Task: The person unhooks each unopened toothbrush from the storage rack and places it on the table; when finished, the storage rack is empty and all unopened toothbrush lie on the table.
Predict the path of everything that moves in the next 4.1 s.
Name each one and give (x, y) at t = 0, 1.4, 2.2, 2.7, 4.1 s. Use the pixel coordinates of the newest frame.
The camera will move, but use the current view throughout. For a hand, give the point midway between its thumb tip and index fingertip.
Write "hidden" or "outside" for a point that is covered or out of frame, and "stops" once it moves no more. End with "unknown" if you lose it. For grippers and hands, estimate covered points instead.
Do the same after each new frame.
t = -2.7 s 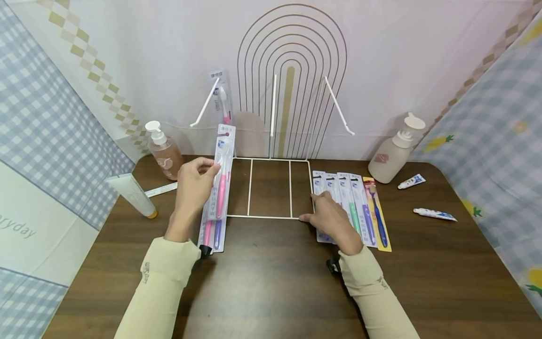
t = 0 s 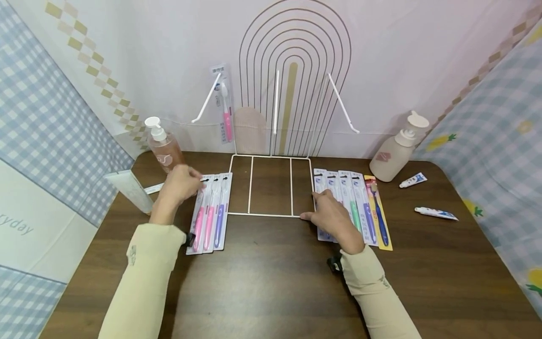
pink toothbrush in blister pack: (224, 105) (227, 108) (232, 130) (203, 180) (188, 213)
left hand: (207, 183) (226, 114) (230, 136) (204, 171) (187, 206)

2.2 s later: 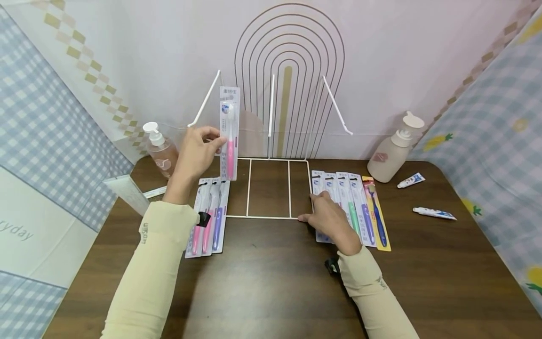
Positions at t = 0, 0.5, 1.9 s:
pink toothbrush in blister pack: (229, 134) (202, 183) (187, 216)
left hand: (227, 140) (202, 174) (186, 210)

